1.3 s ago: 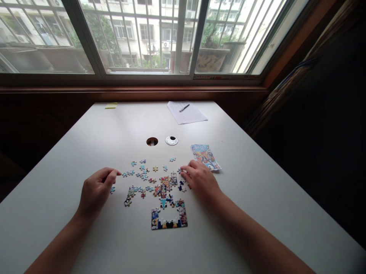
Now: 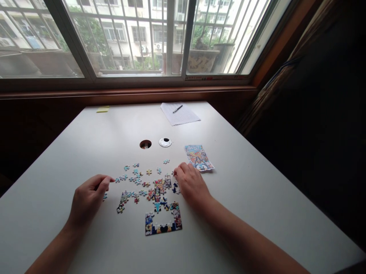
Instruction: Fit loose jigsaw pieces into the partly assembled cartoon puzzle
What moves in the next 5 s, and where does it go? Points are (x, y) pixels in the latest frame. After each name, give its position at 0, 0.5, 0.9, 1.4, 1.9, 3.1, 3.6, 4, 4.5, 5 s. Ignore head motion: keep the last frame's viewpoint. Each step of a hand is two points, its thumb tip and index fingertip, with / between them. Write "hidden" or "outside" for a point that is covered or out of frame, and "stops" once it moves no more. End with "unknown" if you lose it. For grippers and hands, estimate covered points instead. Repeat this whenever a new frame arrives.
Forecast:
small colorful jigsaw piece: (173, 174) (173, 174) (173, 174) (173, 174) (173, 174) (165, 181) (159, 192) (153, 207) (151, 211) (149, 209)
left hand: (110, 178)/(112, 181) (110, 178)/(112, 181) (110, 179)/(112, 182) (110, 178)/(113, 182) (110, 179)/(113, 182) (114, 180)/(116, 184) (131, 206)/(138, 205) (137, 223)/(148, 223) stops
right hand: (180, 175)/(176, 176) (185, 173)/(178, 171) (176, 174)/(174, 172) (177, 176)/(177, 175) (178, 176)/(175, 172) (168, 182)/(164, 181) (161, 193)/(161, 190) (155, 205)/(153, 204) (154, 207)/(151, 207) (151, 206)/(148, 206)

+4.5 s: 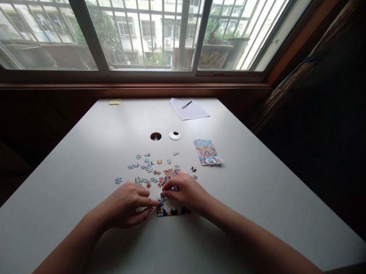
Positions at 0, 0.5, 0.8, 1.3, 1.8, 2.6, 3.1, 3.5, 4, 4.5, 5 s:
left hand: (149, 207)/(161, 208) (148, 207)/(161, 208) (147, 207)/(160, 209) (148, 207)/(161, 208) (147, 202)/(160, 201) (142, 193)/(150, 195) stops
right hand: (164, 193)/(162, 192) (161, 192)/(159, 192) (161, 193)/(159, 193) (165, 189)/(162, 190) (166, 201)/(163, 200) (176, 203)/(172, 206) (176, 205)/(180, 208) (176, 205)/(180, 208) (176, 205)/(180, 208) (177, 206)/(177, 209) (177, 206)/(176, 208)

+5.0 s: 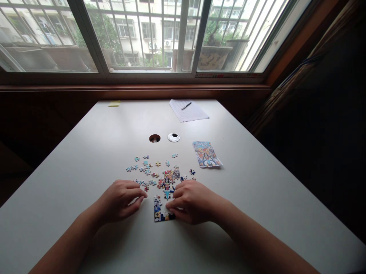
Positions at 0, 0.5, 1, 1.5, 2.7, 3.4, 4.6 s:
left hand: (140, 198)/(147, 200) (139, 198)/(146, 200) (139, 198)/(146, 200) (140, 198)/(146, 201) (140, 199)/(146, 202) (139, 201)/(144, 204) (121, 174)/(126, 180)
right hand: (175, 210)/(174, 212) (175, 210)/(174, 212) (175, 210)/(173, 212) (175, 210)/(174, 212) (177, 210)/(175, 214) (177, 210)/(175, 215) (203, 155)/(197, 166)

